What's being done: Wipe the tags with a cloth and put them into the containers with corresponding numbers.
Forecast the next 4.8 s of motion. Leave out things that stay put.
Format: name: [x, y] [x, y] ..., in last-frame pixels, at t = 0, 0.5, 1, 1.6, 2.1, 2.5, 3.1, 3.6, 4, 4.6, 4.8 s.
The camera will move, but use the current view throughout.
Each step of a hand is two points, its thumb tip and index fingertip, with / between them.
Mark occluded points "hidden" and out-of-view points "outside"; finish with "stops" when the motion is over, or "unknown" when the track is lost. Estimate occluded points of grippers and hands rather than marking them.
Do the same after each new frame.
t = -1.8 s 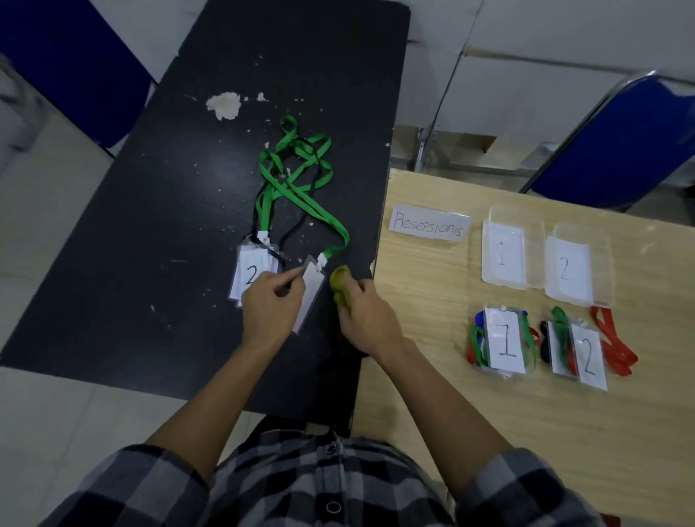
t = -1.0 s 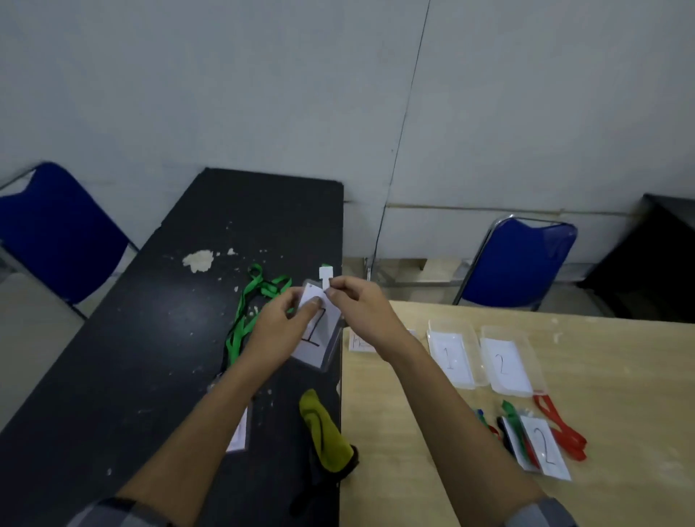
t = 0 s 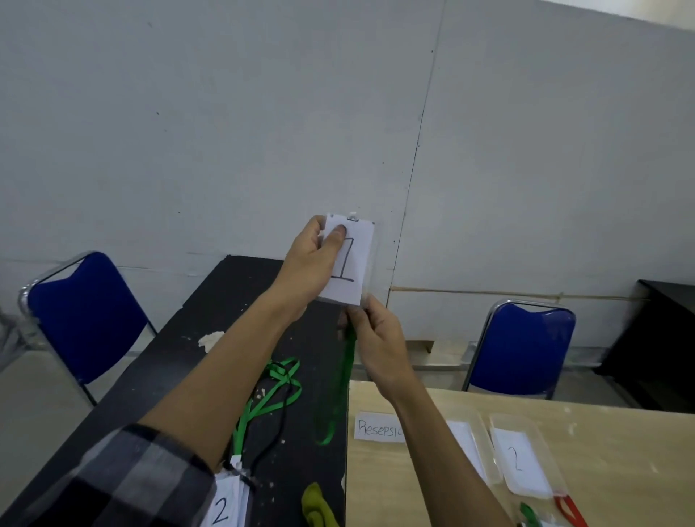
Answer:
number 1 tag with green lanyard: [346, 259] [336, 241] [344, 318] [361, 295] [354, 300] [363, 372] [395, 484] outside outside outside outside
left hand: [337, 221]/[343, 228] [326, 200]/[329, 202] [334, 292]/[347, 291] [349, 278]/[352, 265] [350, 280]/[357, 273] [361, 349]/[370, 345] [390, 455]/[390, 442] outside outside/[467, 524] outside/[452, 517] [457, 524]/[443, 510]
right hand: [351, 306]/[337, 310] [335, 360]/[314, 353] [377, 295]/[375, 287] [358, 335]/[347, 341] [360, 372]/[347, 368] [392, 357]/[385, 356] [425, 468]/[403, 455] outside [502, 522]/[502, 520] outside/[513, 506] [498, 525]/[521, 502]

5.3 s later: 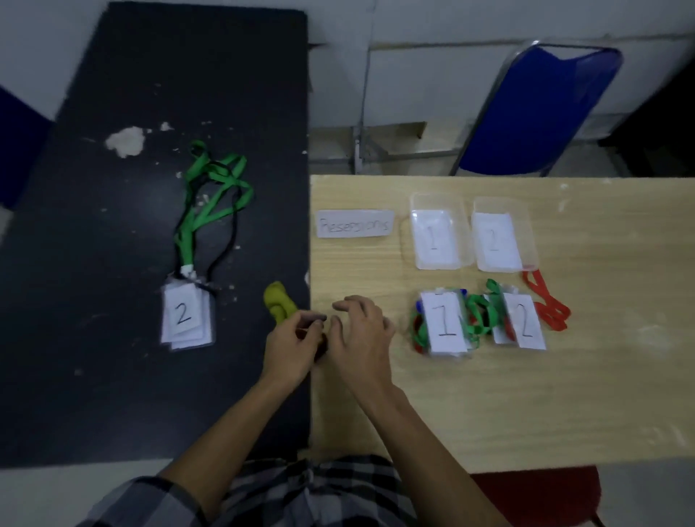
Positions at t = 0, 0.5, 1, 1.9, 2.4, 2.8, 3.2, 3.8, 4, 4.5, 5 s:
number 2 tag with black lanyard: [182, 311] [182, 311] [187, 305] [246, 306] [312, 341] [314, 352] stops
yellow-green and black cloth: [282, 305] [282, 305] [282, 305] [285, 309] [361, 354] [332, 337] [327, 339] [320, 338] [329, 338] [328, 347] [329, 372]
left hand: [317, 321]/[324, 318] [166, 364]/[175, 354] [153, 351]/[163, 341] [222, 305]/[228, 297] [294, 336]/[298, 330] [302, 343]/[301, 341] stops
right hand: [336, 318]/[333, 308] [195, 333]/[204, 326] [188, 310]/[203, 295] [272, 329]/[284, 299] [358, 342]/[354, 316] [340, 355]/[323, 332] [337, 360]/[315, 338] [328, 357]/[308, 335] [343, 354]/[321, 336] [339, 367]/[317, 340] [340, 389]/[317, 364]

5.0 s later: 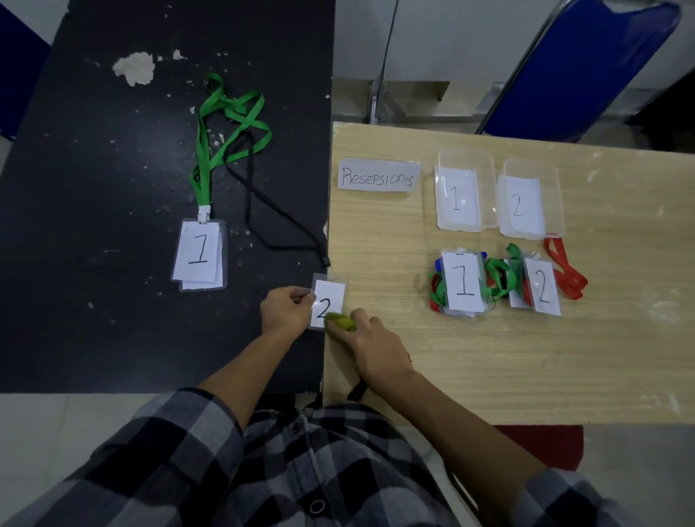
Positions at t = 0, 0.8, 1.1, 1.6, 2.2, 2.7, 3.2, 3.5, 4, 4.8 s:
number 2 tag with black lanyard: [327, 304] [327, 301] [325, 304] [323, 304] [328, 300] [325, 303] [342, 294] [336, 297] [330, 297] [325, 293]
yellow-green and black cloth: [341, 323] [330, 318] [344, 292] [333, 285] [328, 314] [344, 291] [372, 319] [356, 317] [349, 287] [331, 309]
left hand: [309, 295]/[310, 292] [309, 296]/[309, 293] [310, 298]/[310, 294] [305, 298]/[309, 293] [304, 301]/[312, 294] [307, 299]/[312, 293] [324, 291]/[323, 286] [333, 283]/[345, 292] [314, 294]/[324, 288] [306, 300]/[313, 295]
right hand: [352, 339]/[330, 314] [343, 341]/[317, 309] [357, 318]/[334, 283] [343, 313]/[322, 275] [334, 341]/[309, 310] [351, 315]/[331, 286] [369, 302]/[362, 270] [355, 311]/[346, 277] [358, 320]/[340, 281] [346, 339]/[316, 306]

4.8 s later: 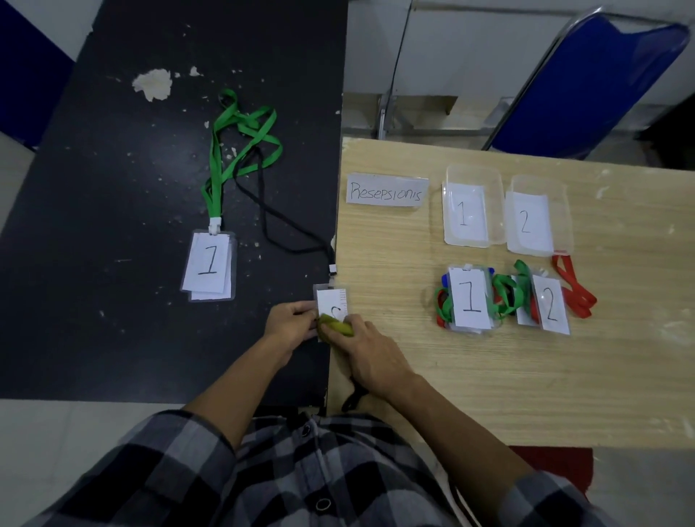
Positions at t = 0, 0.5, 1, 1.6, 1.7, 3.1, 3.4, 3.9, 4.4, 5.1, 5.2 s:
number 2 tag with black lanyard: [331, 306] [256, 264] [280, 240] [239, 65] [228, 5] outside outside outside [297, 29] [363, 132] [388, 166]
yellow-green and black cloth: [338, 326] [312, 287] [321, 296] stops
left hand: [312, 313]/[319, 308] [250, 264]/[252, 252] [281, 237]/[277, 219] [249, 53]/[270, 63] [234, 0]/[261, 21] outside outside outside [313, 19]/[319, 10] [358, 119]/[354, 109] [377, 146]/[376, 139]
right hand: [351, 353]/[322, 320] [307, 284]/[316, 265] [308, 218]/[294, 227] [321, 23]/outside outside outside outside [272, 107]/[246, 99] [352, 58]/[335, 42] [388, 144]/[355, 139] [409, 173]/[366, 162]

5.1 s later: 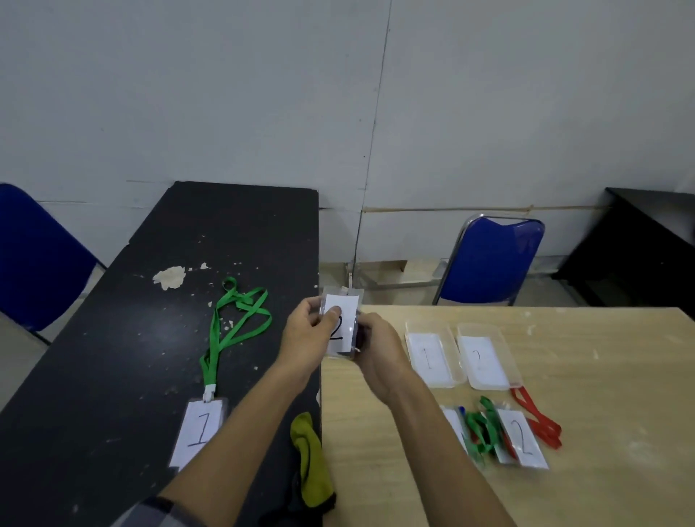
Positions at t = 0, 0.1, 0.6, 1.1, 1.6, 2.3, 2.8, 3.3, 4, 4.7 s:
number 2 tag with black lanyard: [340, 323] [355, 340] [455, 437] [520, 437] [504, 433] [497, 435] [500, 422] [514, 434] stops
number 1 tag with green lanyard: [198, 432] [198, 432] [198, 432] [198, 432] [198, 432] [198, 432] [198, 432] [198, 432] [199, 428] [233, 433]
left hand: [335, 306]/[331, 299] [349, 322]/[347, 316] [449, 412]/[445, 397] [503, 434]/[495, 427] [503, 434]/[492, 424] [496, 431]/[485, 414] [474, 406]/[482, 406] [311, 435]/[323, 431] [163, 486]/[176, 475] [193, 443]/[208, 438]
right hand: [356, 320]/[333, 319] [374, 337]/[342, 332] [458, 419]/[449, 412] [543, 428]/[541, 428] [518, 427]/[517, 424] [518, 430]/[518, 411] [503, 419]/[499, 407] [337, 435]/[329, 427] [189, 441]/[233, 414] [228, 441]/[251, 424]

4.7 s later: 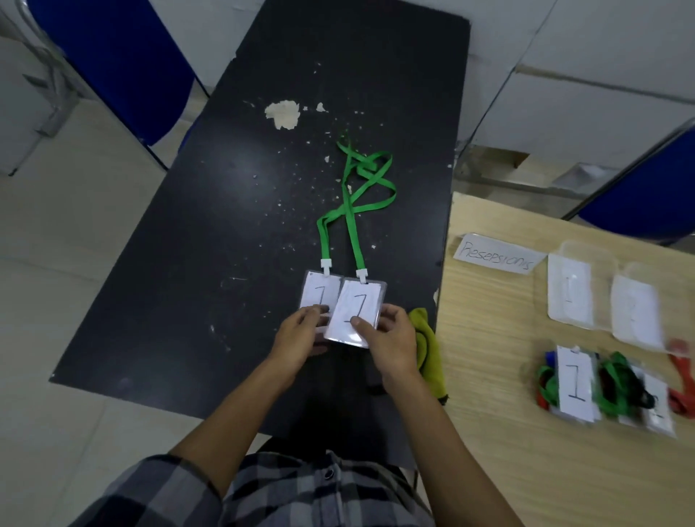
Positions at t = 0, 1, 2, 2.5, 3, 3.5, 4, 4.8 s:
number 1 tag with green lanyard: [356, 312] [399, 349] [421, 368] stops
yellow-green and black cloth: [429, 356] [464, 375] [442, 358] [456, 361] [452, 354] [449, 365] [449, 373] [444, 384]
left hand: [317, 309]/[330, 308] [378, 339]/[383, 331] [408, 360]/[408, 355] [407, 361]/[406, 354] stops
right hand: [353, 319]/[374, 308] [465, 361]/[471, 348] [451, 387]/[431, 350] [471, 380]/[445, 353] [463, 375]/[440, 350] [462, 388]/[436, 366] [455, 395]/[435, 373] [449, 407]/[430, 379]

